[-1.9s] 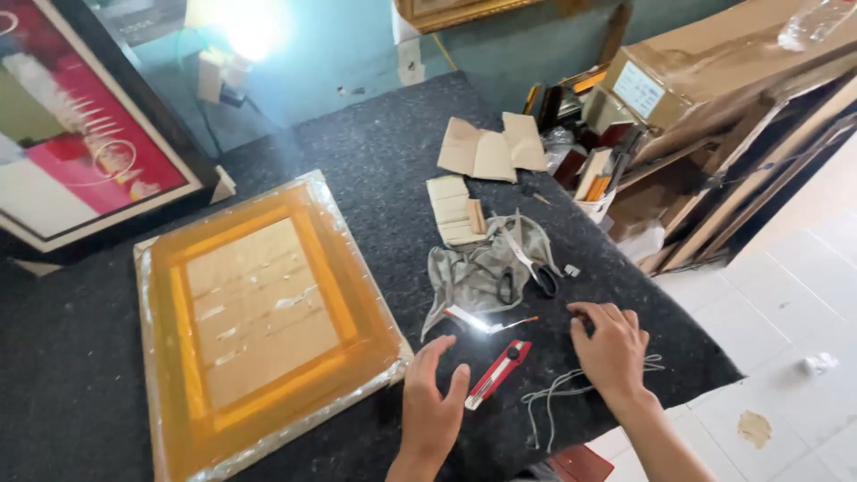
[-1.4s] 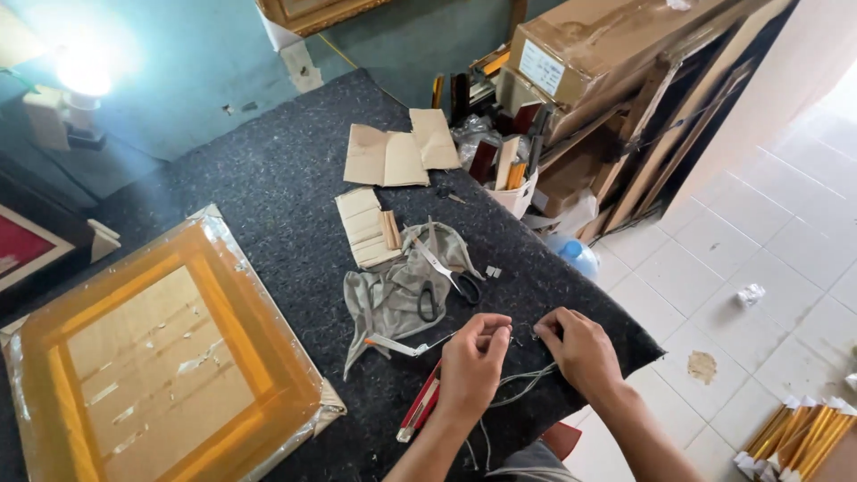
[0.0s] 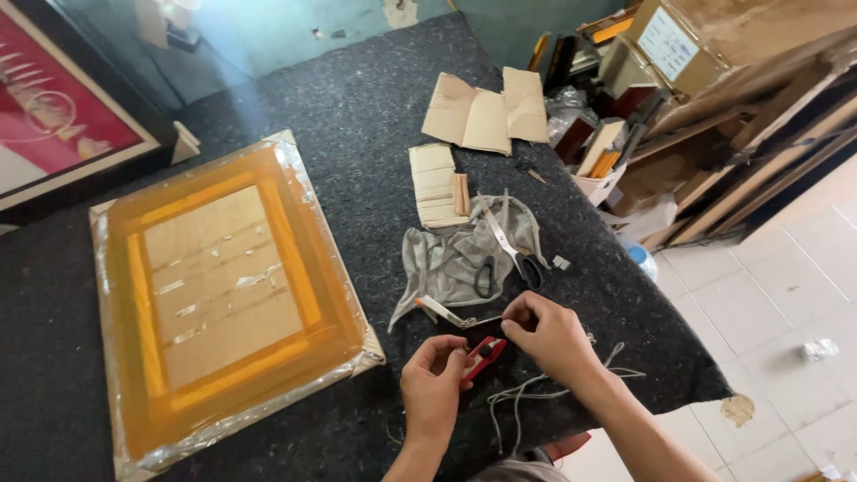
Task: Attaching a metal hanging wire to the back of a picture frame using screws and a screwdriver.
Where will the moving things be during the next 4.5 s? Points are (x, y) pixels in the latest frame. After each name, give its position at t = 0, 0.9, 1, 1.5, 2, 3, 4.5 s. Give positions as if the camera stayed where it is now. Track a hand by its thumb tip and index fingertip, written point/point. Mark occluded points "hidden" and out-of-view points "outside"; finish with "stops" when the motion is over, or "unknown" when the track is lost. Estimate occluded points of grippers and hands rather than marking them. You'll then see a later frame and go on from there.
small metal hanger tab: (465, 348) (342, 356) (351, 352) (364, 341) (356, 338) (354, 345) (344, 345)
small dark screw: (502, 319) (349, 355) (356, 349) (373, 332) hidden hidden hidden
grey cloth rag: (462, 261) (462, 261) (462, 261) (462, 261) (462, 261) (456, 244) (421, 206)
black-handled scissors: (509, 253) (509, 253) (509, 253) (509, 253) (509, 253) (513, 221) hidden
left hand: (463, 348)/(468, 343) (343, 362)/(344, 354) (350, 359)/(351, 351) (365, 350)/(362, 344) (355, 344)/(358, 343) (356, 351)/(356, 349) (344, 350)/(345, 348)
right hand: (507, 325)/(506, 327) (360, 361)/(353, 355) (365, 357)/(359, 352) (374, 342)/(376, 327) (390, 328)/(395, 324) (427, 284)/(450, 228) (466, 273)/(451, 254)

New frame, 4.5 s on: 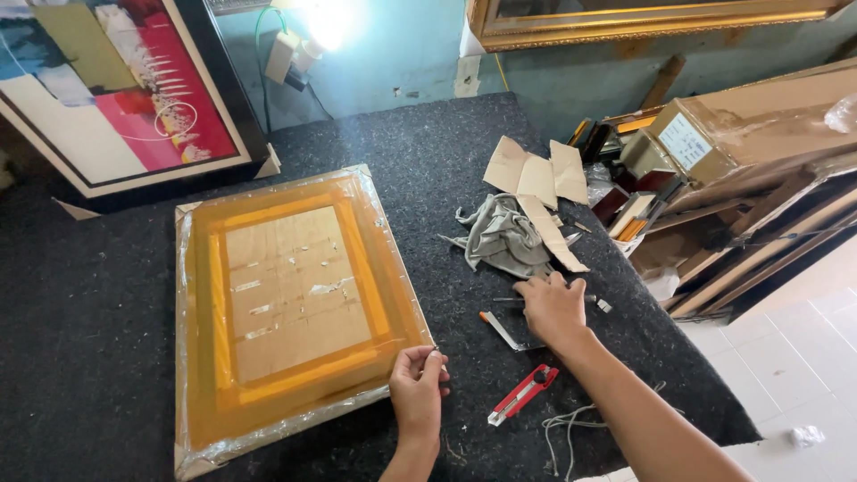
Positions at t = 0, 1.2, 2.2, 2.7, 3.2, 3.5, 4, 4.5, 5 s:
screwdriver with clear handle and red collar: (542, 299) (438, 325) (472, 298) (422, 340) (460, 328) (455, 303) (441, 292) (432, 293) (432, 288)
small metal hanger tab: (435, 349) (392, 334) (361, 341) (384, 346) (398, 337) (395, 278) stops
left hand: (436, 354)/(436, 353) (394, 338)/(394, 339) (362, 347)/(366, 345) (379, 353)/(383, 354) (397, 340)/(399, 343) (391, 289)/(395, 283) (400, 289)/(398, 286) stops
right hand: (532, 303)/(516, 286) (438, 311)/(432, 322) (485, 271)/(463, 296) (422, 324)/(398, 329) (443, 342)/(450, 331) (463, 328)/(446, 287) (448, 300)/(434, 286) (442, 299)/(429, 288) (452, 295)/(432, 283)

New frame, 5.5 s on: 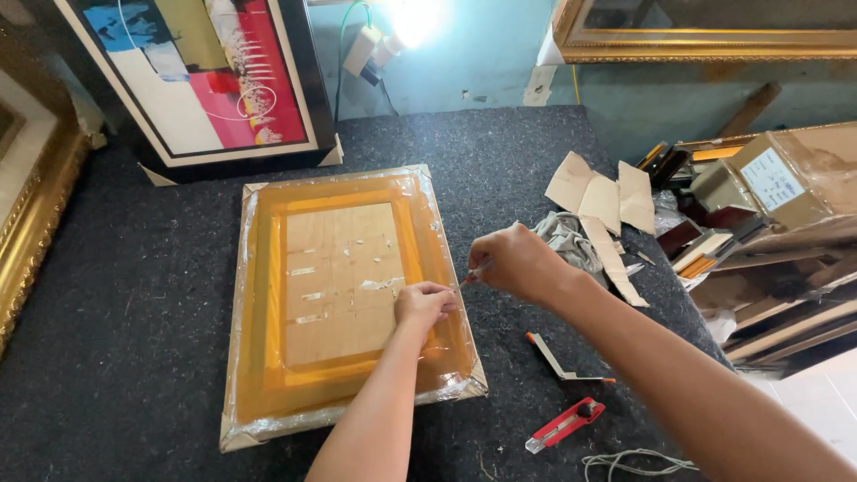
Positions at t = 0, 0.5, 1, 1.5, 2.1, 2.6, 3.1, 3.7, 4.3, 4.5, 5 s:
screwdriver with clear handle and red collar: (473, 276) (462, 273) (469, 289) (488, 295) (485, 295) (484, 297) (485, 295) (470, 268) (471, 266) (478, 273) (496, 285)
right hand: (482, 271)/(472, 270) (460, 268)/(463, 267) (484, 301)/(468, 290) (501, 309)/(483, 291) (498, 309)/(480, 292) (495, 315)/(480, 296) (499, 310)/(485, 300) (474, 264)/(463, 263) (465, 253)/(479, 251) (472, 262)/(484, 261) (512, 302)/(492, 280)

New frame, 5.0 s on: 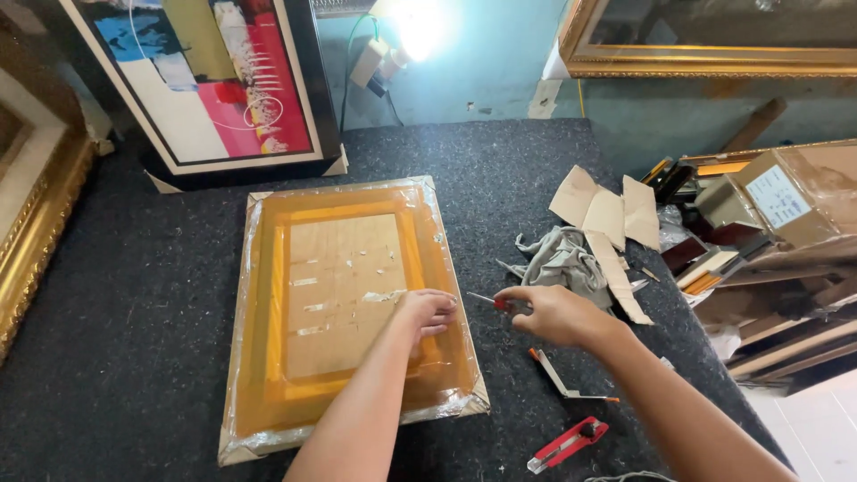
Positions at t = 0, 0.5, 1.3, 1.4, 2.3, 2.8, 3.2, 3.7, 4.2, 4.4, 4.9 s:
screwdriver with clear handle and red collar: (501, 304) (497, 307) (488, 306) (488, 307) (481, 293) (469, 282) (474, 283) (474, 285) stops
right hand: (517, 322)/(497, 298) (513, 324)/(492, 301) (501, 321)/(486, 313) (501, 321)/(486, 312) (494, 296)/(481, 280) (476, 271)/(464, 279) (471, 268)/(486, 273) (477, 276)/(472, 277) (503, 273)/(486, 275) (477, 260)/(484, 271) (493, 283)/(480, 281)

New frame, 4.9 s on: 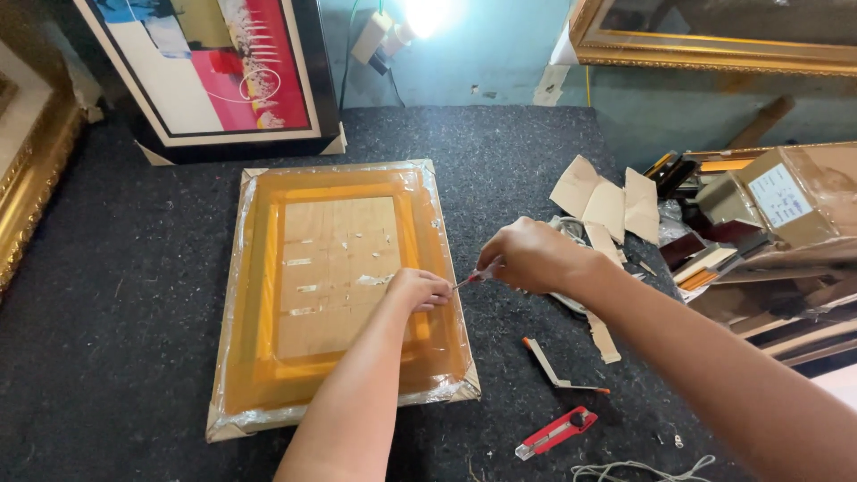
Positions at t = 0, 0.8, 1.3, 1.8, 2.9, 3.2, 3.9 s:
right hand: (491, 271)/(477, 268) (488, 282)/(478, 281) (489, 291)/(478, 287) (476, 284)/(463, 278) (486, 267)/(481, 267) (490, 282)/(482, 286) (485, 277)/(475, 282)

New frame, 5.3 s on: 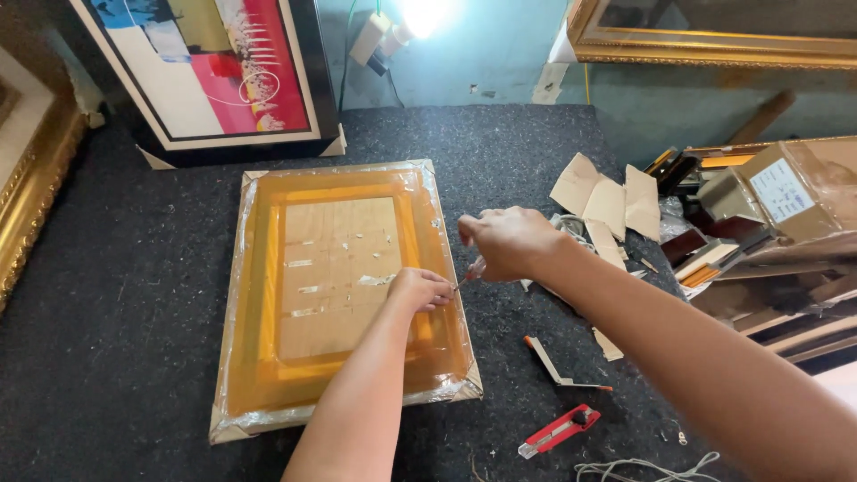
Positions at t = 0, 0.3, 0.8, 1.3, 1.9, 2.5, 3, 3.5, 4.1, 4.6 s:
right hand: (472, 273)/(466, 244) (468, 259)/(487, 267) (475, 253)/(484, 265) (470, 245)/(480, 254) (476, 245)/(500, 250) (491, 253)/(473, 261) (499, 243)/(481, 258) (485, 267)/(492, 247) (476, 266)/(497, 246) (477, 247)/(498, 246)

